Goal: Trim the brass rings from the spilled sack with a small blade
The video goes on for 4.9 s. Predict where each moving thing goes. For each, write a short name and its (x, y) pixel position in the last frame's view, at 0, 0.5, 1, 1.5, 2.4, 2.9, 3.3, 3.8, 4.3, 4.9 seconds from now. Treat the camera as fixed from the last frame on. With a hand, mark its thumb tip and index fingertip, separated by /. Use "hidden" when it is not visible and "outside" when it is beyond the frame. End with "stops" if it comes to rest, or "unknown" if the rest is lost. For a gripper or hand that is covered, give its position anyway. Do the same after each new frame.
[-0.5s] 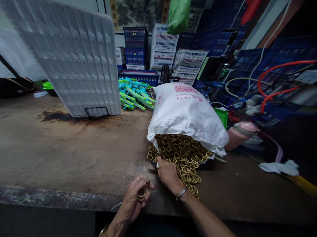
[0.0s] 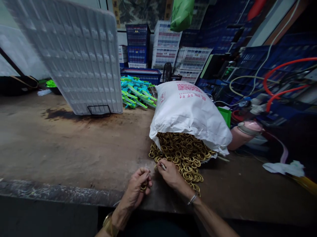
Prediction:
small blade with white handle: (162, 166) (164, 165) (163, 169) (155, 176) (158, 163) (158, 163) (161, 163) (159, 169) (163, 172) (172, 178)
handful of brass rings: (144, 186) (144, 181) hidden hidden (145, 191) (144, 190) (144, 190) (140, 185) (145, 188) (152, 193)
brass ring: (158, 164) (155, 175) (154, 174) hidden hidden hidden hidden hidden hidden hidden
brass ring: hidden hidden hidden hidden hidden hidden hidden (148, 174) (155, 180) (163, 184)
left hand: (149, 173)/(148, 173) (155, 175)/(156, 177) (155, 174)/(154, 182) (154, 173)/(153, 179) (148, 175)/(150, 182) (147, 176)/(147, 180) (149, 175)/(147, 179) (151, 176)/(150, 180) (156, 183)/(155, 189) (163, 185)/(161, 191)
right hand: (159, 167)/(158, 169) (155, 170)/(155, 173) (156, 168)/(158, 175) (163, 180)/(156, 176) (163, 165)/(160, 159) (164, 165)/(161, 163) (164, 165)/(161, 163) (150, 173)/(152, 178) (156, 175)/(156, 182) (165, 177)/(164, 185)

